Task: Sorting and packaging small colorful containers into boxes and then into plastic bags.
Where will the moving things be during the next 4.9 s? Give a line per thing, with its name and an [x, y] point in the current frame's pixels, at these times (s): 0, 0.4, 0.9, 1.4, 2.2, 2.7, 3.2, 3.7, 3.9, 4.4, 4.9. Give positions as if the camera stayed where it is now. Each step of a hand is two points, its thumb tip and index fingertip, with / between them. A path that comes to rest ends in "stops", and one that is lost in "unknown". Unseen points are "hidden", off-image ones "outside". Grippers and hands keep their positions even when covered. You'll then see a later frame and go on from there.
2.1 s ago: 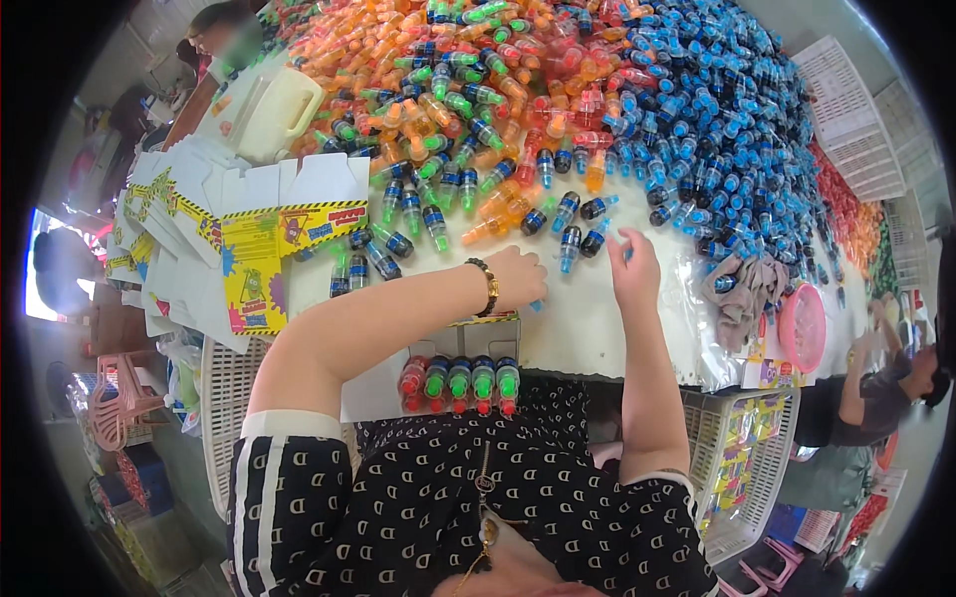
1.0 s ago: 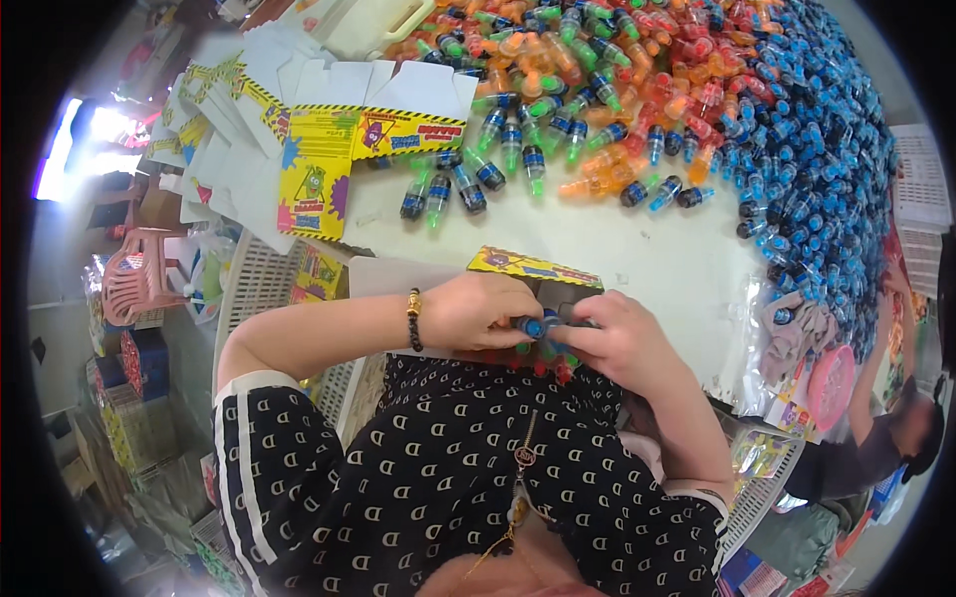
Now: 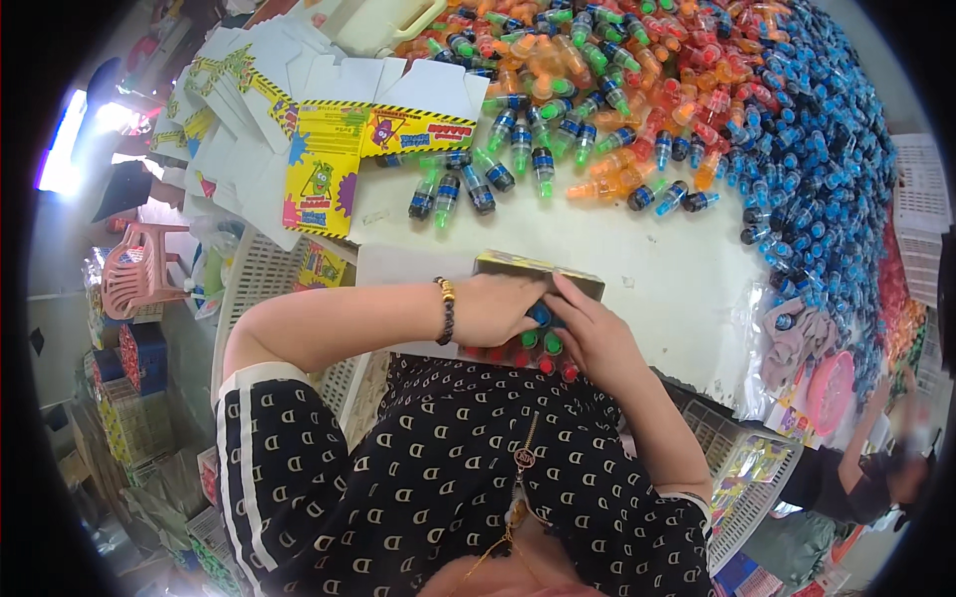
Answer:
small blue bottles: [547, 316] [576, 316] [576, 316] [576, 316] [576, 316] [576, 316] [576, 316] [576, 316] [576, 316] [576, 316] hidden
bunch of small orange bottles: [606, 179] [606, 179] [598, 183] [527, 104] [536, 73] [574, 129] [537, 273] [517, 261] [517, 261] [517, 261] hidden
small orange bottles: hidden hidden hidden [695, 161] [699, 130] [690, 116] [572, 287] [578, 276] [572, 275] [572, 275] hidden
left hand: [534, 326]/[537, 296] [554, 309]/[558, 286] [581, 186]/[571, 183] [539, 81]/[535, 86] [543, 73]/[525, 60] [569, 102]/[565, 113] [540, 296]/[545, 268] [499, 252]/[486, 226] [498, 255]/[459, 255] [431, 259]/[473, 224] [551, 337]/[579, 282]
right hand: [561, 336]/[553, 299] [633, 254]/[636, 226] [634, 166]/[662, 152] [660, 157]/[670, 126] [697, 131]/[703, 119] [687, 121]/[691, 106] [597, 313]/[575, 295] [590, 268]/[572, 250] [585, 276]/[576, 236] [759, 323]/[767, 314] [761, 338]/[762, 338]

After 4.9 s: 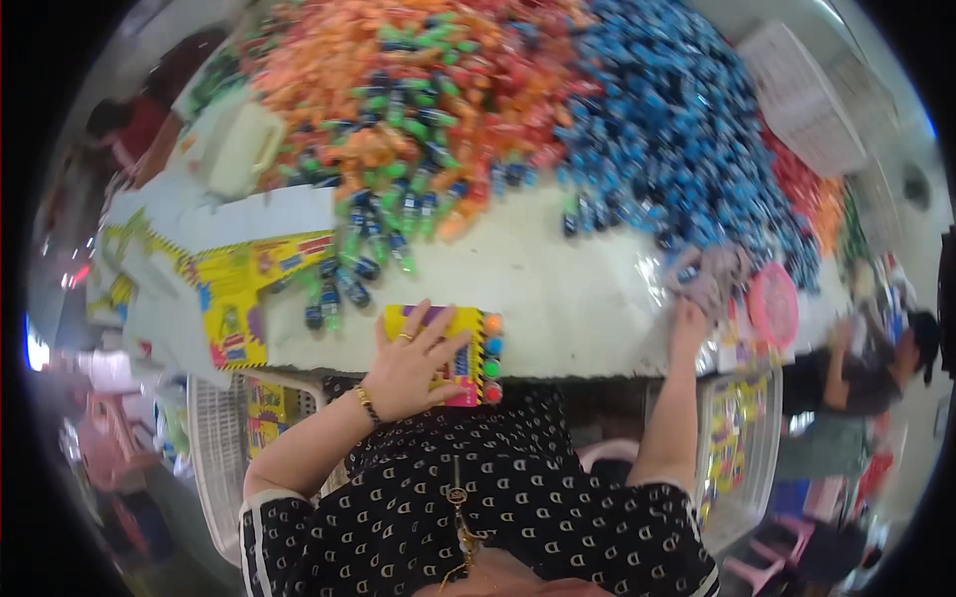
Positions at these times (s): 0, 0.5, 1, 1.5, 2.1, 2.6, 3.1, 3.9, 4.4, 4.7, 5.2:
yellow printed display box: [438, 355] [465, 341] [447, 349] [439, 355] [439, 355] [439, 355] [452, 383] [442, 376] [444, 382] [443, 381] [414, 380]
clear plastic bag: [680, 306] [699, 295] [548, 243] [365, 241] [418, 255] [443, 281] [447, 309] [442, 337] [445, 358] [445, 359] [415, 363]
left hand: [461, 390]/[466, 335] [482, 384]/[487, 330] [480, 325]/[458, 259] [367, 276]/[377, 238] [344, 265]/[345, 260] [401, 313]/[401, 308] [398, 346]/[392, 346] [403, 378]/[401, 363] [399, 435]/[405, 425] [394, 441]/[400, 429] [406, 391]/[392, 362]
right hand: [683, 305]/[685, 305] [703, 296]/[709, 287] [555, 241]/[554, 239] [461, 270]/[452, 252] [548, 239]/[540, 241] [526, 328]/[521, 315] [521, 358]/[522, 349] [523, 373]/[522, 365] [526, 417]/[530, 411] [524, 419]/[528, 406] [514, 404]/[520, 401]

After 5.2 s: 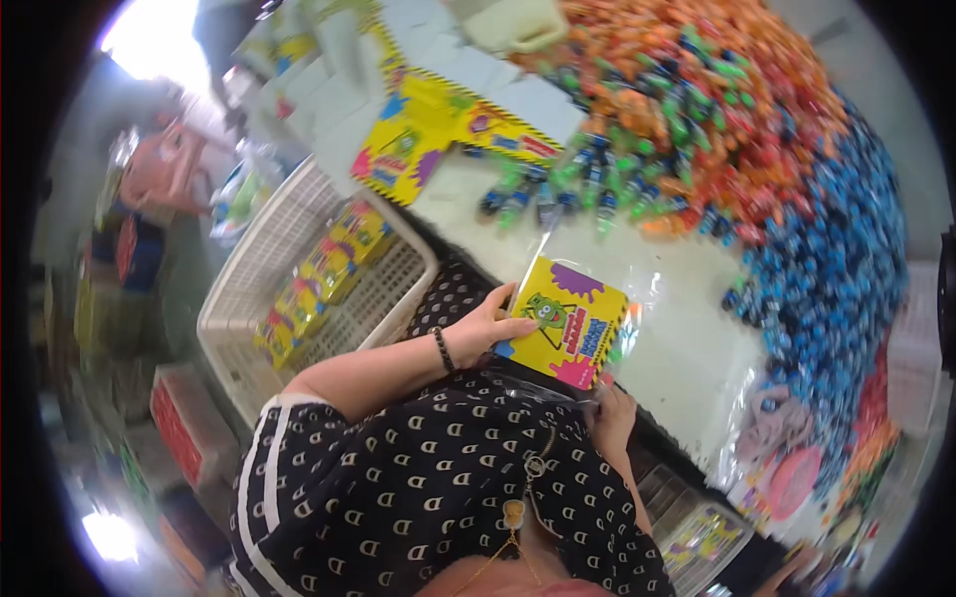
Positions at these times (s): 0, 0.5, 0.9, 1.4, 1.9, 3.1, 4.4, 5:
yellow printed display box: [565, 324] [317, 281] [358, 293] [395, 275] [399, 278] [411, 265] stops
yellow printed display box: [433, 127] [433, 127] [433, 127] [433, 127] [433, 127] [442, 110] [619, 288] [578, 337]
clear plastic bag: [575, 310] [336, 273] [373, 288] [403, 276] [406, 278] [408, 266] stops
left hand: [532, 324]/[522, 288] [303, 305]/[321, 293] [344, 293]/[364, 302] [425, 280]/[421, 284] [416, 310]/[383, 286] [440, 117]/[450, 88] [604, 231]/[604, 153] [554, 317]/[564, 264]
right hand: [588, 399]/[597, 400] [595, 345]/[588, 336] [596, 339]/[593, 328] [594, 344]/[589, 332] [594, 346]/[589, 331] [573, 347]/[571, 334] [664, 343]/[663, 340] [560, 347]/[568, 333]

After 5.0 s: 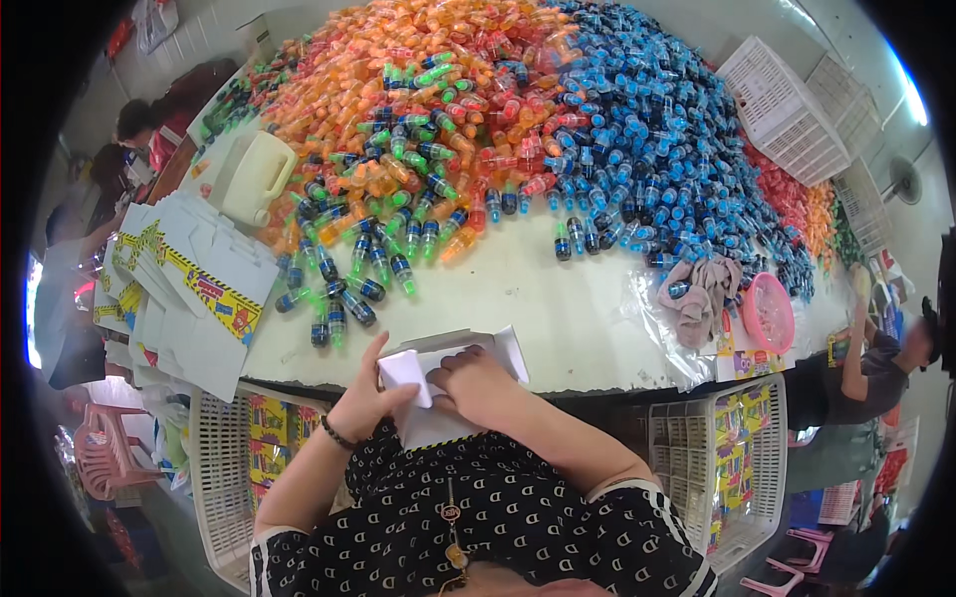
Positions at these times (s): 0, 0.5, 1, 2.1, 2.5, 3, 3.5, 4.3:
yellow printed display box: [451, 385] [455, 372] [442, 395] [429, 401] [438, 398] [439, 388] [439, 377] [446, 391]
left hand: [412, 388]/[395, 343] [417, 371]/[402, 326] [425, 390]/[399, 338] [410, 357]/[405, 359] [405, 348]/[401, 356] [412, 349]/[408, 356] [410, 338]/[407, 342] [425, 344]/[414, 354]
right hand: [435, 406]/[436, 391] [477, 366]/[484, 304] [465, 383]/[445, 331] [461, 403]/[439, 376] [441, 397]/[421, 382] [511, 159]/[520, 134] [489, 189]/[499, 163] [463, 252]/[459, 221]

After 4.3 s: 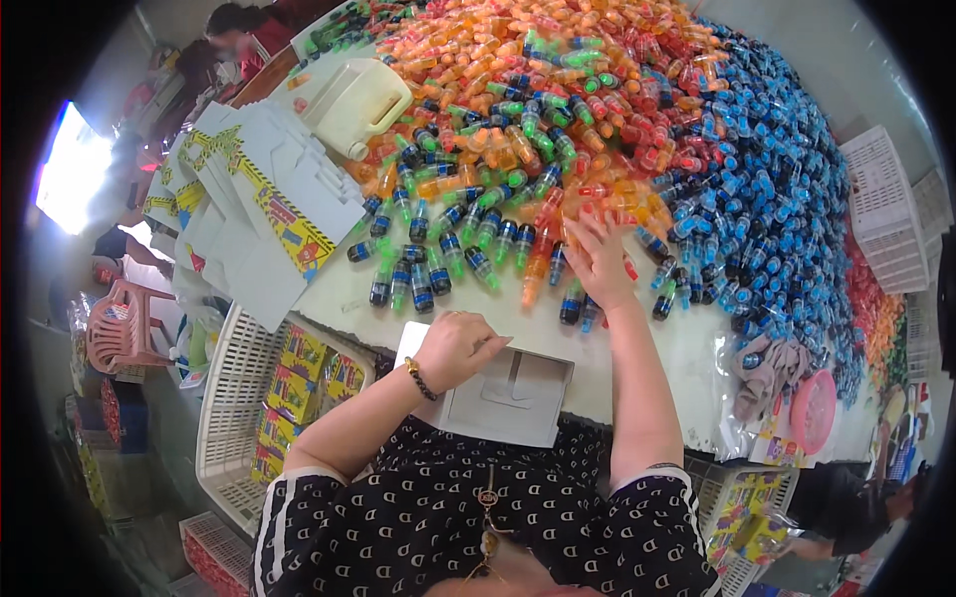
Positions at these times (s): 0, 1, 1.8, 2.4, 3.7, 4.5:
bunch of small red bottles: hidden hidden [576, 231] [508, 274] [493, 411] [506, 414]
small red bottles: hidden [631, 256] [609, 245] [619, 313] [523, 432] [536, 421]
left hand: [503, 343]/[487, 347] [534, 223]/[562, 217] [556, 234]/[551, 217] [529, 268]/[526, 258] [512, 418]/[513, 397] [519, 431]/[534, 394]
right hand: [566, 255]/[572, 223] [635, 250]/[640, 250] [604, 255]/[617, 240] [630, 335]/[615, 320] [527, 445]/[522, 421] [530, 433]/[526, 399]

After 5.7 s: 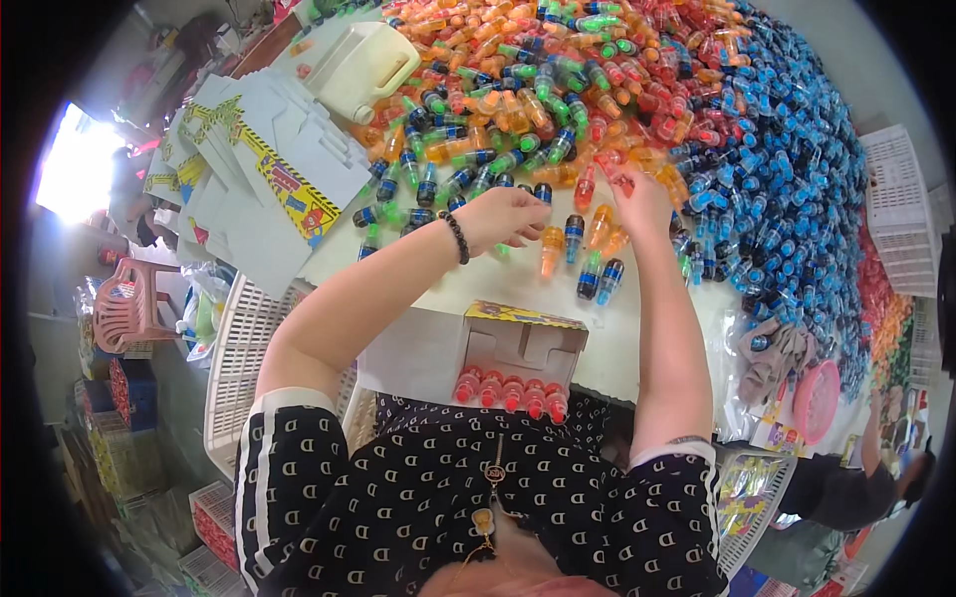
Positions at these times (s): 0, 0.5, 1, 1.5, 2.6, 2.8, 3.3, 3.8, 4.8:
bunch of small red and green bottles: hidden [489, 187] [510, 227] [511, 257] [501, 243] [500, 242] [503, 385] [490, 382] [489, 367]
small green bottles with dark caps: [590, 275] [590, 275] [680, 247] [590, 218] [570, 182] [572, 181] [524, 377] [517, 379] [526, 384]
left hand: [551, 213]/[547, 214] [498, 208]/[502, 190] [504, 241]/[516, 226] [509, 268]/[522, 254] [510, 252]/[516, 237] [507, 253]/[514, 236] [485, 398]/[512, 376] [462, 410]/[479, 385] [486, 407]/[489, 385]
right hand: [609, 189]/[624, 182] [627, 248]/[628, 235] [670, 250]/[686, 237] [597, 218]/[584, 203] [568, 192]/[563, 185] [579, 190]/[573, 176] [534, 400]/[521, 380] [535, 410]/[532, 382] [536, 408]/[541, 383]

